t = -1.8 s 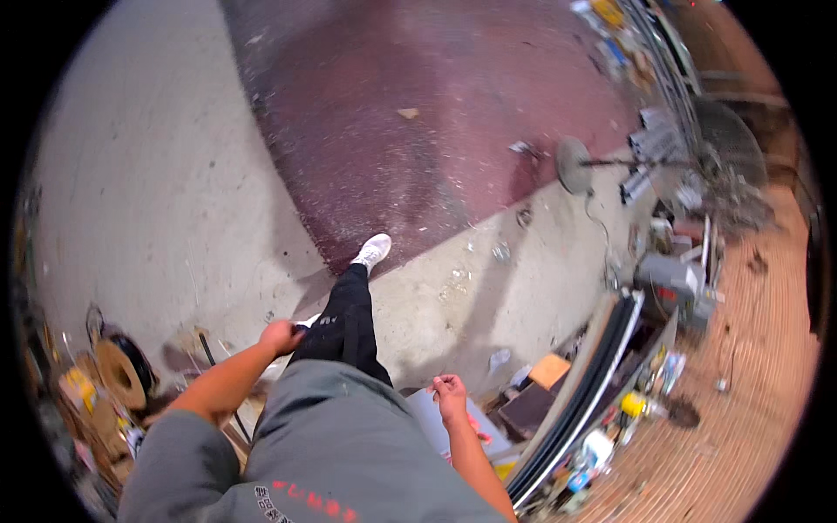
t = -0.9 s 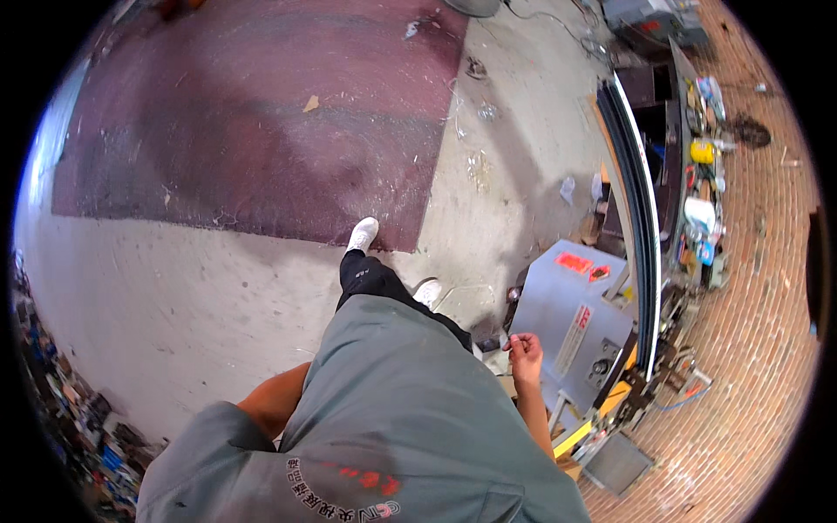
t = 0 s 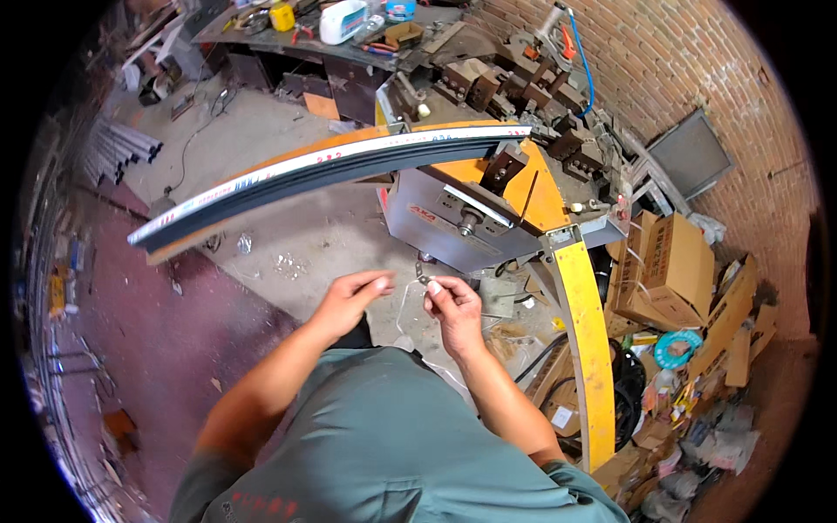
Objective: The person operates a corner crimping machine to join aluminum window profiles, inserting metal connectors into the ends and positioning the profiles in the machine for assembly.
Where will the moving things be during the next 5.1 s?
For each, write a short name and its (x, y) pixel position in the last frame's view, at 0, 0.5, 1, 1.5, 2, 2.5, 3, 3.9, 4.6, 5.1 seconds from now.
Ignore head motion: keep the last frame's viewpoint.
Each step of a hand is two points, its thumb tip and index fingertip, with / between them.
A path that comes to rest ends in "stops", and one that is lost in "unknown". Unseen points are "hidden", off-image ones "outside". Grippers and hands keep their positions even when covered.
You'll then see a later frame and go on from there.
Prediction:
small metal shim: (420, 272) (458, 182) (487, 137) (501, 144) (497, 152) (501, 148) (501, 149) (495, 155) (503, 151) (506, 150)
small metal shim: (426, 280) (493, 226) (541, 174) (525, 163) (517, 157) (517, 157) (514, 161) stops
left hand: (385, 281)/(394, 274) (447, 194)/(452, 204) (476, 147)/(473, 157) (490, 157)/(486, 164) (486, 166)/(481, 173) (488, 164)/(485, 168) (489, 164)/(483, 165) (485, 168)/(481, 171) (493, 163)/(488, 165) (486, 161)/(484, 166)
right hand: (432, 285)/(428, 280) (489, 240)/(488, 226) (545, 190)/(544, 186) (522, 172)/(517, 175) (513, 166)/(508, 169) (512, 170)/(510, 171) (510, 171)/(512, 169) (510, 171)/(506, 171) (509, 178)/(506, 172) (503, 173)/(503, 172)

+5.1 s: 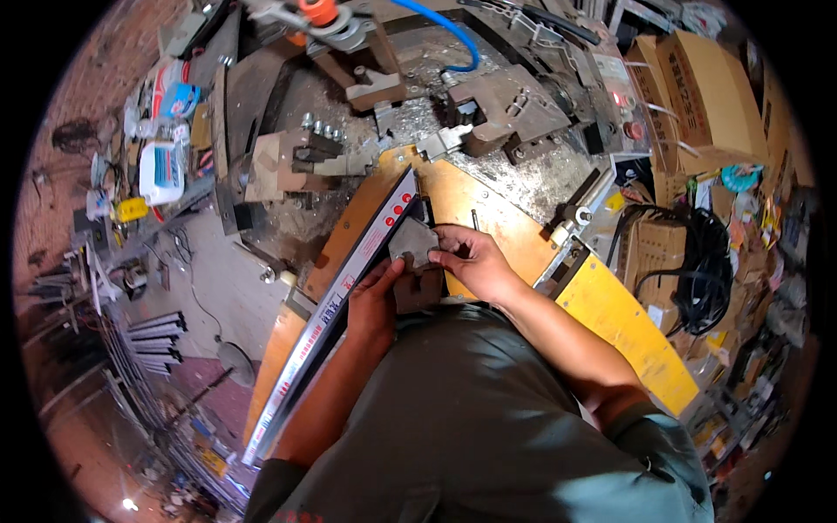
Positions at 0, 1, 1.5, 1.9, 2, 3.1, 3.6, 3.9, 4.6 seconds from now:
long black hex key: (475, 221) (475, 221) (475, 221) (475, 221) (475, 221) (475, 221) (475, 221) (475, 221) (496, 268)
left hand: (399, 264)/(403, 257) (378, 263)/(388, 260) (371, 266)/(383, 261) (372, 267)/(385, 261) (372, 267)/(384, 261) (366, 254)/(382, 259) (369, 249)/(389, 256) (382, 246)/(404, 244) (401, 232)/(416, 231)
right hand: (430, 257)/(432, 234) (416, 257)/(420, 238) (416, 258)/(416, 238) (422, 254)/(414, 237) (422, 254)/(415, 237) (422, 248)/(415, 238) (428, 249)/(424, 238) (493, 279)/(504, 272) (489, 295)/(492, 296)

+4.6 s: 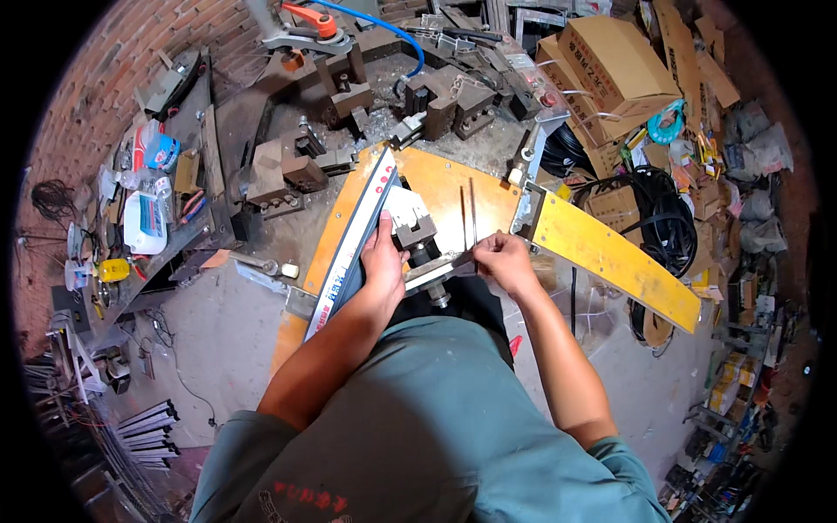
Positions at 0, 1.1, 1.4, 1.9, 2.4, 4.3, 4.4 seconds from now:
long black hex key: (473, 222) (433, 267) (440, 266) (476, 244) (476, 251) (580, 231) (617, 229)
left hand: (385, 214)/(397, 216) (387, 210)/(399, 216) (386, 211)/(401, 217) (387, 211)/(400, 215) (388, 211)/(400, 218) (391, 238)/(402, 232) (387, 245)/(394, 235)
right hand: (474, 251)/(477, 252) (433, 273)/(433, 262) (428, 274)/(427, 261) (456, 248)/(453, 250) (465, 252)/(462, 256) (576, 232)/(577, 223) (595, 232)/(598, 225)

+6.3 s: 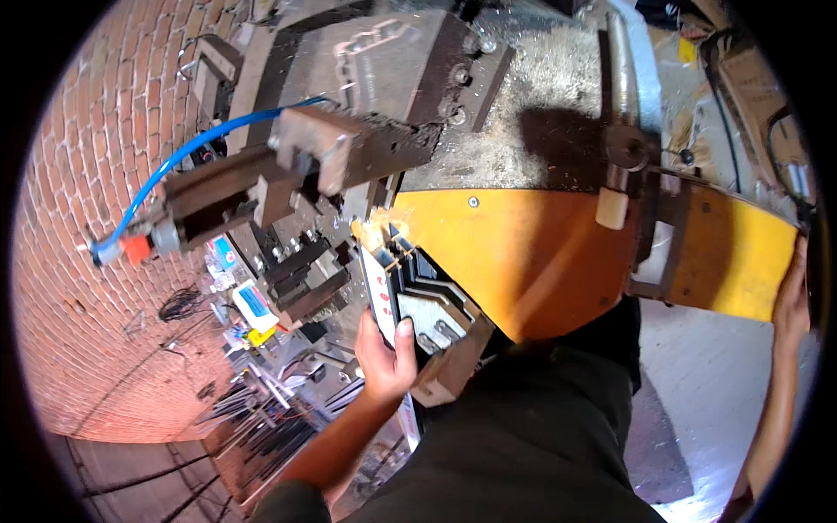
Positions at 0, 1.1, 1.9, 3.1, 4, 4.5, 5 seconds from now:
long black hex key: (800, 209) hidden hidden (586, 341) (569, 319) (566, 323) (567, 315)
left hand: (404, 322)/(391, 311) (406, 301)/(379, 269) (423, 359)/(376, 314) (445, 317)/(463, 282) stops
right hand: (800, 244)/(804, 227) (800, 212)/(804, 195) (800, 213)/(803, 198) (528, 347)/(542, 336) (508, 333)/(511, 328) (504, 335)/(508, 331) (510, 326)/(511, 325)

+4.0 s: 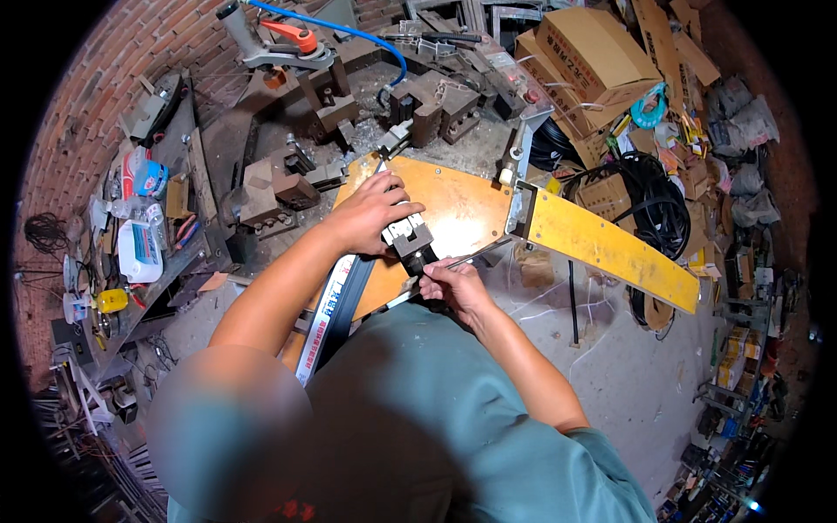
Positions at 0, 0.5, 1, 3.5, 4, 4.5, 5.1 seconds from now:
aluminum window profile with white printed film: (335, 301) (334, 301) (333, 299) (312, 324) (331, 318) (336, 295) (336, 295)
long black hex key: (472, 255) (471, 254) (470, 252) hidden (637, 238) (530, 261) (482, 256)
left hand: (390, 246)/(423, 208) (390, 246)/(421, 209) (390, 246)/(421, 210) (356, 239)/(340, 226) (372, 218)/(351, 201) (432, 284)/(431, 293) (429, 266)/(437, 278)
right hand: (429, 267)/(427, 270) (427, 266)/(428, 268) (431, 262)/(428, 267) (630, 239)/(618, 244) (620, 223)/(612, 228) (492, 259)/(488, 264) (441, 264)/(442, 271)

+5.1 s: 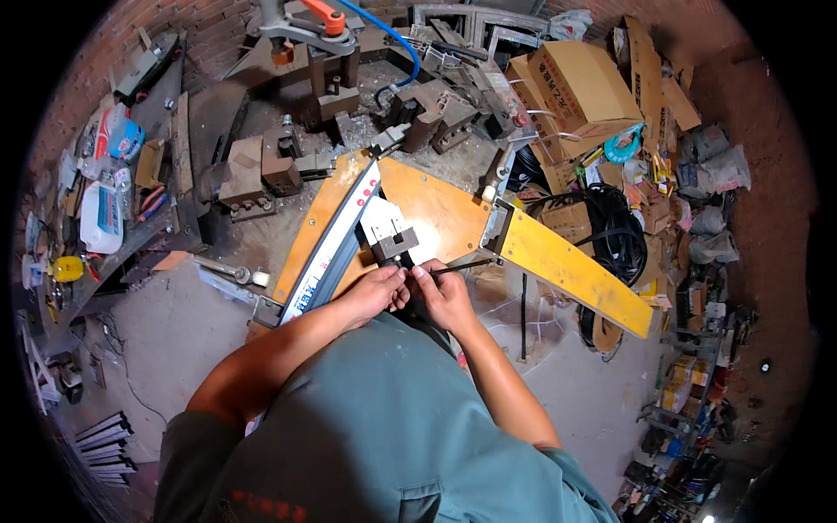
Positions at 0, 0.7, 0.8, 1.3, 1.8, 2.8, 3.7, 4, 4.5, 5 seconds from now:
aluminum window profile with white printed film: (310, 289) (310, 289) (310, 289) (310, 289) (310, 289) (292, 315) (273, 332) (282, 318) (279, 319) (269, 360)
long black hex key: (458, 267) (458, 265) (456, 264) (442, 269) (430, 275) (550, 210) (548, 242) (545, 258) (540, 273) (540, 273)
left hand: (402, 271)/(408, 284) (414, 270)/(418, 288) (413, 269)/(416, 287) (415, 276)/(413, 296) (407, 278)/(410, 294) (312, 314)/(296, 277) (280, 341)/(261, 309) (304, 301)/(283, 268) (302, 286)/(280, 259) (295, 309)/(264, 296)
right hand: (417, 270)/(415, 277) (495, 239)/(486, 252) (484, 243)/(486, 244) (424, 283)/(436, 271) (420, 284)/(432, 266) (523, 222)/(527, 220) (542, 233)/(545, 231) (536, 256)/(539, 252) (528, 144)/(531, 129) (511, 118)/(508, 105)

